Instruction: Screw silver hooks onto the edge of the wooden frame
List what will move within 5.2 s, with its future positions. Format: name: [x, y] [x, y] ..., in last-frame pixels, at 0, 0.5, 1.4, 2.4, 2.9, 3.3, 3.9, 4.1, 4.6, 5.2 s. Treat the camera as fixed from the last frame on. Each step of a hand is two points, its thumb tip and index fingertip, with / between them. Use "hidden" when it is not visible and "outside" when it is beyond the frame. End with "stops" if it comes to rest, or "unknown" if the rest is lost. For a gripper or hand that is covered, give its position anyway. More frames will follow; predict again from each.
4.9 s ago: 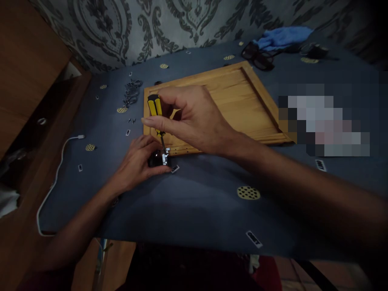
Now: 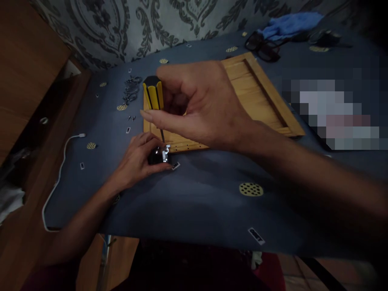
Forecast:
yellow and black screwdriver: [156, 103] [154, 112] [153, 120] [152, 124] [153, 124] [161, 93] [164, 105] [164, 108] [168, 106] [193, 101]
left hand: [175, 164]/[165, 149] [174, 164]/[167, 146] [174, 164]/[166, 148] [173, 164]/[167, 146] [173, 164]/[165, 149] [175, 165]/[166, 148] [171, 165]/[162, 145] [155, 141]/[154, 138] [135, 130]/[138, 132] [130, 128]/[133, 124]
right hand: [140, 108]/[164, 113] [144, 119]/[162, 122] [145, 127]/[173, 121] [143, 133]/[174, 126] [142, 131]/[169, 128] [141, 106]/[164, 106] unknown

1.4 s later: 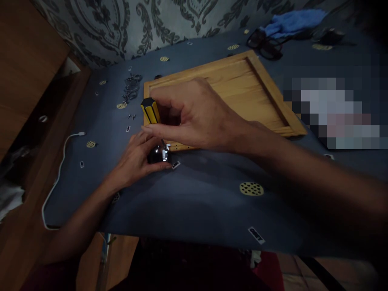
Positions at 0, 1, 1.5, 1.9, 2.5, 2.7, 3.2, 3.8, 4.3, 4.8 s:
yellow and black screwdriver: [153, 118] [152, 122] [152, 123] [160, 91] [163, 103] [164, 106] [167, 104] [193, 99] [186, 107] [186, 107]
left hand: [174, 163]/[166, 147] [172, 163]/[167, 145] [173, 163]/[165, 148] [175, 164]/[166, 147] [171, 164]/[162, 144] [155, 140]/[154, 137] [134, 129]/[138, 130] [129, 127]/[133, 123] [129, 99]/[124, 93] unknown
right hand: [144, 125]/[173, 119] [142, 131]/[174, 124] [142, 130]/[169, 126] [140, 104]/[164, 103] unknown

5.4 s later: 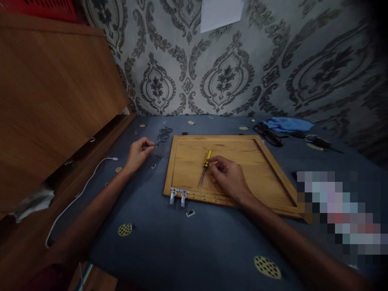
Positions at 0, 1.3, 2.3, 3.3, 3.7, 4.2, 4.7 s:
silver hook: [153, 146] [197, 201] stops
left hand: [155, 147]/[152, 147] [186, 175]/[185, 174] [201, 214]/[196, 196] [197, 210]/[196, 196] stops
right hand: [209, 164]/[205, 163] [192, 208]/[193, 217] [193, 207]/[196, 217] [212, 212]/[197, 200] [212, 212]/[196, 201] [209, 212]/[194, 203] [209, 212]/[194, 205]

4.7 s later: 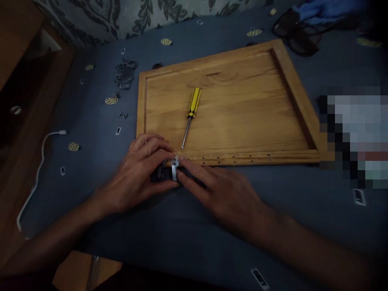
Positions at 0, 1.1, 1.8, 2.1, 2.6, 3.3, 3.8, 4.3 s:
left hand: [179, 179]/[178, 161] [178, 180]/[176, 162] [178, 180]/[175, 159] [173, 180]/[169, 150] [174, 185]/[171, 157] [166, 183]/[164, 162] [169, 187]/[165, 161] [172, 185]/[172, 158]

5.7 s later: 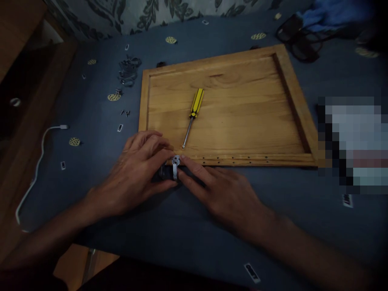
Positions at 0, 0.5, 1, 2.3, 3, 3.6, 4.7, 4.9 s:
small screw: hidden hidden hidden hidden hidden [120, 117] [161, 139] [178, 153]
left hand: [175, 177]/[175, 158] [135, 120]/[132, 116] [126, 118]/[128, 117] [113, 113]/[119, 111] [118, 114]/[124, 116] [116, 117]/[121, 116] [158, 138]/[155, 140] [176, 155]/[174, 156]
right hand: [192, 178]/[176, 171] [198, 178]/[177, 172] [198, 177]/[178, 173] [210, 177]/[177, 171] [210, 178]/[176, 171] [209, 177]/[175, 172] [198, 176]/[175, 169] [197, 177]/[177, 168]

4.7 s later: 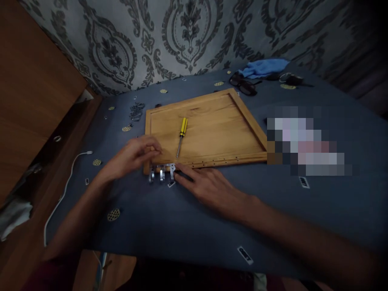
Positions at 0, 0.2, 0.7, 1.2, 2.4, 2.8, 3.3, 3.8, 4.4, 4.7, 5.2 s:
yellow and black screwdriver: [182, 133] [182, 133] [182, 133] [182, 133] [182, 133] [182, 133] [182, 129] [199, 131] [192, 141] stops
small screw: [161, 152] [174, 161] [173, 164] [173, 166] stops
left hand: [159, 150]/[158, 153] [172, 161]/[172, 163] [172, 161]/[170, 164] [174, 162]/[172, 163] [177, 182]/[171, 169] stops
right hand: [193, 179]/[175, 176] [191, 179]/[176, 175] [190, 181]/[177, 176] [190, 180]/[176, 175] [190, 180]/[176, 176] [191, 176]/[174, 174] [180, 134]/[181, 115] [184, 134]/[193, 135] [177, 145]/[185, 145] [179, 147]/[182, 144] [178, 148]/[183, 146]

